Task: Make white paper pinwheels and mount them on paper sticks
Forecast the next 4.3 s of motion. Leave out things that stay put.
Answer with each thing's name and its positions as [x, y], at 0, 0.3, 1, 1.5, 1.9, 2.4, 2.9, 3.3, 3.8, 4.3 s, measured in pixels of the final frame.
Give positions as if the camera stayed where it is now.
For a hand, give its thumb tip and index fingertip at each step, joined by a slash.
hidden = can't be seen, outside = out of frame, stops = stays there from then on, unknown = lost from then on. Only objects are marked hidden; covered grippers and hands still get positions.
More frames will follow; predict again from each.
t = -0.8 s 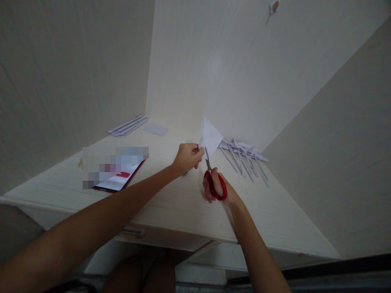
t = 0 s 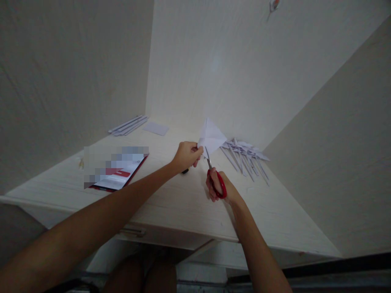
white pinwheel paper: [211, 138] [205, 136] [210, 159] [200, 188] [197, 185] [199, 191] [198, 193] [198, 192] [199, 191] [203, 189]
red-handled scissors: [213, 175] [214, 177] [230, 186] [233, 186] stops
left hand: [203, 149]/[199, 159] [200, 147]/[195, 156] [202, 160]/[206, 154] [193, 193]/[197, 194] [190, 194]/[189, 193] [192, 199]/[195, 197] [191, 197]/[196, 192] [191, 197]/[197, 191] [191, 198]/[197, 191] [195, 198]/[192, 203]
right hand: [209, 168]/[209, 190] [209, 170]/[208, 191] [232, 186]/[233, 189] [211, 178]/[212, 185] [199, 179]/[202, 177] [202, 179]/[197, 178] [202, 182]/[195, 181] [203, 183]/[194, 182] [205, 181]/[199, 176] [211, 185]/[211, 182]

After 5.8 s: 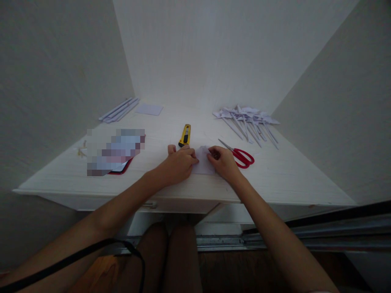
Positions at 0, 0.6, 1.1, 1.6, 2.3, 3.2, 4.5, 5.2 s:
left hand: [188, 163]/[197, 167] [187, 166]/[198, 165] [188, 166]/[199, 166] [183, 165]/[194, 166] [184, 165]/[195, 164] [186, 165]/[195, 165] [194, 163]/[190, 167] [194, 157]/[202, 163]
right hand: [209, 156]/[206, 154] [204, 161]/[198, 160] [206, 161]/[196, 160] [205, 162]/[195, 161] [205, 160]/[197, 159] [205, 161]/[197, 161] [204, 159]/[201, 164] [218, 159]/[203, 163]

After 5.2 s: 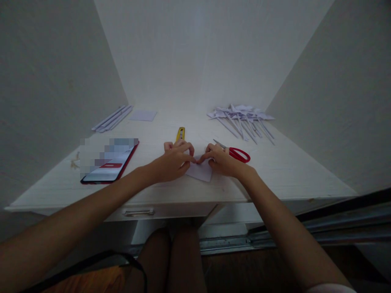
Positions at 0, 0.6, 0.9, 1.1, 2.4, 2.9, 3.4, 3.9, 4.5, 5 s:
left hand: [187, 160]/[196, 165] [190, 166]/[198, 167] [194, 168]/[196, 168] [194, 168]/[196, 168] [186, 169]/[200, 167] [186, 168]/[200, 168] [187, 168]/[199, 168] [187, 168]/[198, 169] [185, 165]/[196, 168] [194, 170]/[196, 171]
right hand: [213, 160]/[198, 165] [221, 153]/[210, 153] [216, 159]/[216, 162] [213, 158]/[214, 157] [206, 165]/[199, 164] [206, 164]/[198, 164] [205, 164]/[198, 163] [204, 165]/[197, 165] [204, 166]/[196, 166] [207, 163]/[198, 164]

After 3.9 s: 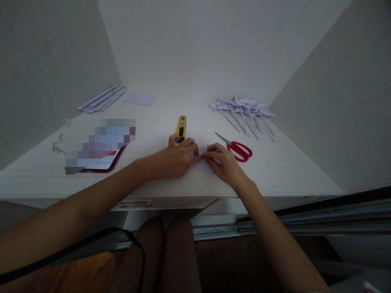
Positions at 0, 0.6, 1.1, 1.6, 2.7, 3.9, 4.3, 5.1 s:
left hand: [189, 160]/[201, 161] [187, 157]/[199, 160] [197, 162]/[198, 164] [203, 158]/[195, 162] [200, 158]/[198, 162] [198, 160]/[195, 162] [198, 159]/[198, 162] [198, 156]/[196, 161]
right hand: [207, 158]/[199, 157] [207, 159]/[199, 158] [210, 157]/[201, 156] [229, 158]/[220, 151] [216, 163]/[215, 154] [206, 164]/[200, 161] [206, 162]/[200, 159] [204, 162]/[196, 160]

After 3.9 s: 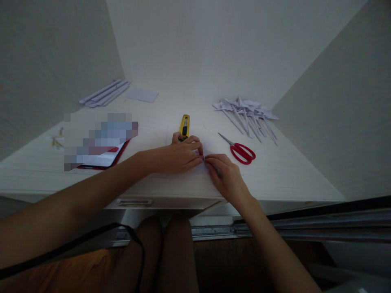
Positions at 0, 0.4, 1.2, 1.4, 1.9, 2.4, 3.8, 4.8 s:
white pinwheel paper: [205, 161] [204, 159] [203, 158] [203, 158] [204, 157] [206, 156] [212, 153] [212, 153]
yellow utility knife: [185, 127] [185, 127] [185, 127] [185, 127] [185, 127] [185, 127] [184, 128] [229, 112]
left hand: [202, 161]/[198, 163] [202, 160]/[201, 163] [202, 157]/[199, 162] [202, 155]/[199, 161] [202, 155]/[198, 160] [206, 156]/[202, 158] [220, 161]/[207, 163] [213, 162]/[206, 163]
right hand: [210, 166]/[203, 162] [210, 164]/[204, 160] [208, 163]/[199, 161] [207, 163]/[199, 161] [207, 163]/[199, 161] [202, 164]/[200, 160] [181, 124]/[188, 125] [227, 107]/[224, 115]

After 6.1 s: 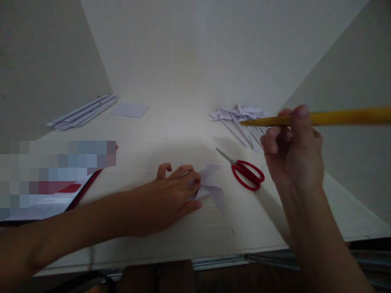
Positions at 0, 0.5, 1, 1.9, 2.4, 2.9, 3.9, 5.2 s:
yellow utility knife: [318, 119] [247, 171] [239, 177] [242, 182] [240, 182] [238, 182] [235, 182] [236, 188]
left hand: [199, 201]/[201, 195] [198, 202]/[202, 190] [198, 200]/[201, 191] [194, 190]/[201, 189] [191, 191]/[202, 189] [190, 195]/[201, 191] [200, 192]/[200, 190] unknown
right hand: [298, 101]/[283, 117] [233, 172]/[228, 165] [222, 182]/[213, 172] [220, 180]/[212, 177] [220, 180]/[213, 176] [218, 180]/[210, 176] [218, 179]/[209, 176] [215, 189]/[208, 180]

